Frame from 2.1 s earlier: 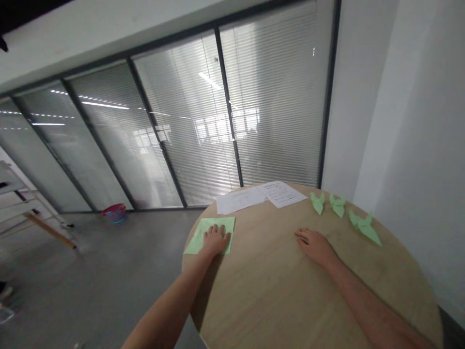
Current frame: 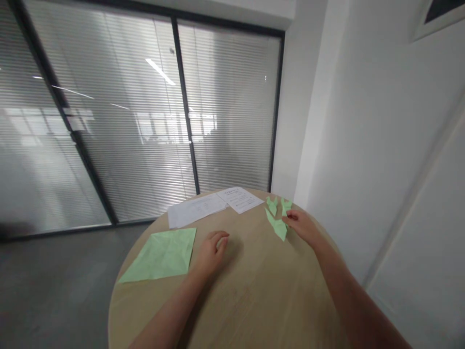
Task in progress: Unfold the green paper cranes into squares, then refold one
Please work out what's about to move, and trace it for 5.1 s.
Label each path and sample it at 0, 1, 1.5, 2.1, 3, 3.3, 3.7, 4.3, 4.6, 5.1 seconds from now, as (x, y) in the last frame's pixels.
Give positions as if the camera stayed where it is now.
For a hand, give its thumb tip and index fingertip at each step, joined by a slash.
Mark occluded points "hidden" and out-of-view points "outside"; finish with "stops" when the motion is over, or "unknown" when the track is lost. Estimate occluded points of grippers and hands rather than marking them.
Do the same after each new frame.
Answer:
green paper crane: (278, 226) (245, 256) (247, 252) (243, 241) (244, 250) (244, 253) (242, 251) (243, 261) (235, 261) (237, 254)
left hand: (226, 237)/(229, 237) (228, 252)/(237, 241) (232, 250)/(236, 250) (234, 245)/(231, 253) (237, 253)/(235, 262) (236, 251)/(229, 264) (234, 251)/(231, 262) (237, 253)/(238, 259) (234, 248)/(235, 254) (230, 247)/(233, 250)
right hand: (282, 217)/(282, 220) (246, 249)/(249, 252) (252, 241)/(255, 247) (258, 233)/(255, 230) (248, 252)/(249, 247) (248, 250)/(250, 246) (252, 249)/(252, 251) (254, 259)/(251, 267) (249, 261)/(245, 243) (254, 252)/(253, 256)

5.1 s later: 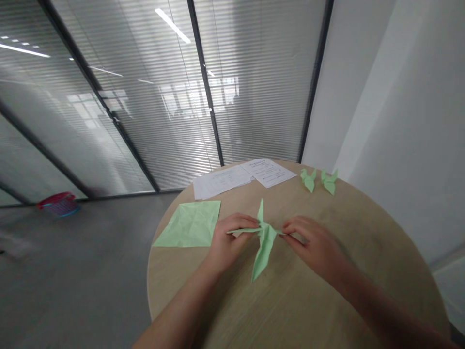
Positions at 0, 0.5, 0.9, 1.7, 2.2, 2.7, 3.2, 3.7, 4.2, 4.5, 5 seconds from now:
green paper crane: (265, 236) (272, 227) (276, 237) (275, 247) (269, 239) (272, 238) (270, 233) (264, 230) (270, 234) (267, 231) (271, 227)
left hand: (256, 227)/(260, 230) (256, 233)/(262, 225) (248, 216)/(253, 208) (267, 240)/(266, 243) (262, 233)/(263, 236) (262, 234)/(265, 235) (267, 241)/(266, 243) (261, 223)/(258, 226) (261, 229)/(257, 226) (262, 230)/(257, 231) (264, 229)/(257, 232)
right hand: (285, 233)/(284, 238) (300, 223)/(296, 226) (300, 225)/(295, 230) (293, 226)/(290, 229) (277, 241)/(274, 225) (275, 234)/(270, 231) (272, 234)/(269, 232) (274, 237)/(272, 232) (277, 243)/(276, 242) (280, 232)/(274, 223) (274, 231)/(275, 233)

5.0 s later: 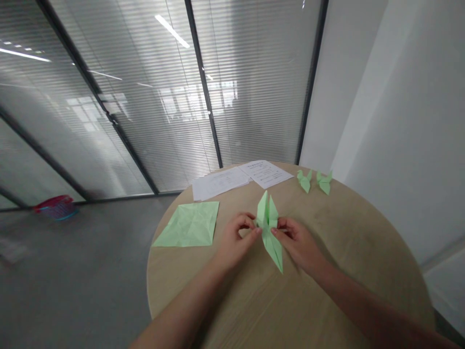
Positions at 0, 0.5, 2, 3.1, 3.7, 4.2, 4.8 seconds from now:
green paper crane: (267, 226) (264, 229) (264, 225) (260, 223) (257, 224) (254, 228) (251, 228)
left hand: (260, 228)/(254, 231) (261, 229)/(256, 228) (259, 226)/(249, 223) (251, 220)/(246, 224) (249, 220)/(243, 224) (251, 221)/(251, 223) (246, 219)/(246, 220)
right hand: (270, 230)/(272, 232) (267, 233)/(272, 234) (271, 227)/(271, 224) (271, 234)/(267, 227) (274, 222)/(267, 223) (265, 238)/(267, 241) (276, 230)/(277, 235)

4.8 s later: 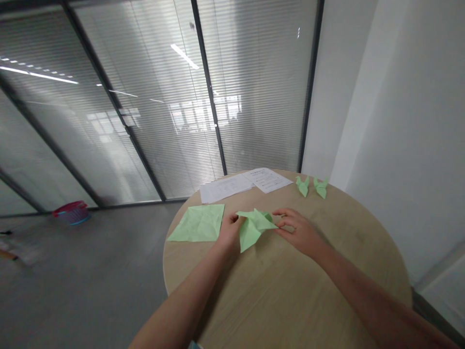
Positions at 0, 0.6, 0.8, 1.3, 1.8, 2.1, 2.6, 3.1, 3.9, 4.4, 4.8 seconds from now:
green paper crane: (254, 226) (252, 229) (252, 229) (252, 227) (268, 217) (262, 221) (258, 219) (260, 221) (264, 219) stops
left hand: (249, 218)/(248, 219) (249, 224)/(249, 223) (249, 221)/(248, 223) (247, 223)/(250, 218) (256, 234)/(263, 217) (259, 224)/(257, 223) (254, 222)/(259, 222) (259, 229)/(260, 229) (258, 220)/(256, 223) (262, 226)/(257, 233) (262, 223)/(259, 232)
right hand: (275, 227)/(277, 232) (280, 229)/(275, 233) (278, 226)/(273, 230) (268, 236)/(261, 233) (281, 222)/(270, 221) (276, 231)/(261, 226) (268, 232)/(261, 230) (274, 225)/(267, 225) (272, 224)/(267, 218) (273, 224)/(266, 221) (272, 226)/(262, 227)

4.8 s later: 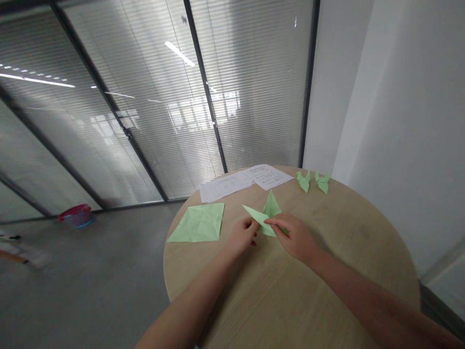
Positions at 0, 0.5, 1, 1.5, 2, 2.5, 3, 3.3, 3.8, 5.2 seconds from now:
green paper crane: (267, 216) (266, 217) (266, 219) (263, 223) (264, 222) (272, 218) (273, 218) (274, 228) (260, 228) (251, 229)
left hand: (263, 221)/(260, 230) (257, 220)/(257, 229) (255, 222)/(258, 224) (250, 222)/(254, 225) (251, 216)/(248, 215) (247, 219)/(248, 219) (252, 226)/(253, 221) (259, 223)/(259, 225) (245, 211)/(247, 215) (252, 214)/(246, 225)
right hand: (273, 224)/(263, 224) (271, 228)/(259, 228) (273, 222)/(269, 212) (282, 213)/(279, 214) (285, 211)/(281, 213) (297, 202)/(291, 201) (296, 202)/(295, 201) (286, 210)/(285, 207) (281, 228)/(275, 209) (283, 230)/(278, 228)

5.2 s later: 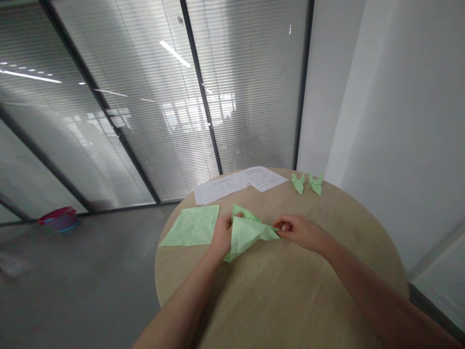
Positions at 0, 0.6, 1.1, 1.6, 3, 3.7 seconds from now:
green paper crane: (247, 232) (252, 233) (263, 247) (269, 246) (261, 234) (265, 235)
left hand: (248, 216)/(242, 227) (242, 218)/(242, 226) (242, 228)/(241, 210) (262, 238)/(259, 224) (245, 235)/(234, 227) (247, 224)/(243, 214)
right hand: (278, 232)/(274, 230) (284, 227)/(282, 230) (289, 221)/(284, 218) (289, 254)/(276, 240) (293, 233)/(290, 222) (289, 245)/(283, 236)

